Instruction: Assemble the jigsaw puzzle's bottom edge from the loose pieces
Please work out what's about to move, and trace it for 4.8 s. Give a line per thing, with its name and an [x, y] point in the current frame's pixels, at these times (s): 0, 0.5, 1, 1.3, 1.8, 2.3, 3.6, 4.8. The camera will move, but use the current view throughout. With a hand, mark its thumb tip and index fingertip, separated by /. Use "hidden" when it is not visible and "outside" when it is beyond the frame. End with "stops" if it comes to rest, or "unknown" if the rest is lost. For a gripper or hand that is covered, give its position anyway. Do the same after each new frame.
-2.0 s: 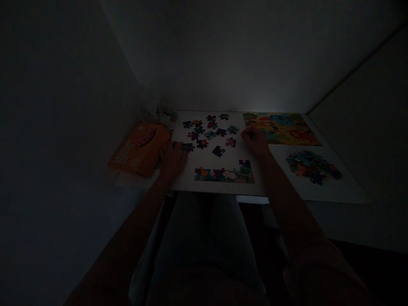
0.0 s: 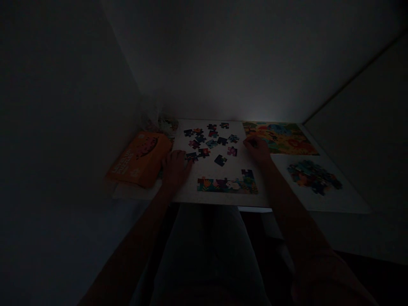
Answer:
teal jigsaw piece: [233, 139] [233, 139] [233, 139] [233, 139] [233, 139] [233, 139] [194, 169] [193, 183]
left hand: [189, 160]/[185, 153] [190, 161]/[187, 154] [191, 162]/[187, 154] [190, 161]/[186, 153] [189, 160]/[184, 153] [188, 160]/[182, 153] [189, 170]/[190, 163] [200, 180]/[191, 177]
right hand: [243, 142]/[246, 143] [234, 140]/[236, 141] [232, 134]/[235, 136] [259, 152]/[263, 157] [262, 149]/[262, 153] [244, 148]/[246, 145] [221, 162]/[222, 153] [245, 177]/[250, 166]

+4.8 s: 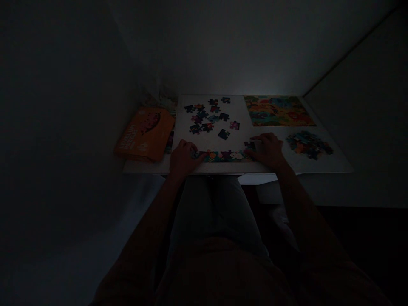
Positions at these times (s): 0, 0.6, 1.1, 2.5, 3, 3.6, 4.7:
light blue-green jigsaw piece: [213, 119] [213, 119] [214, 117] [185, 152] stops
left hand: [204, 154]/[195, 152] [209, 130]/[204, 127] [216, 122]/[213, 114] [190, 152]/[187, 149] [190, 153]/[187, 148] [191, 154]/[188, 147] [188, 149]/[187, 149]

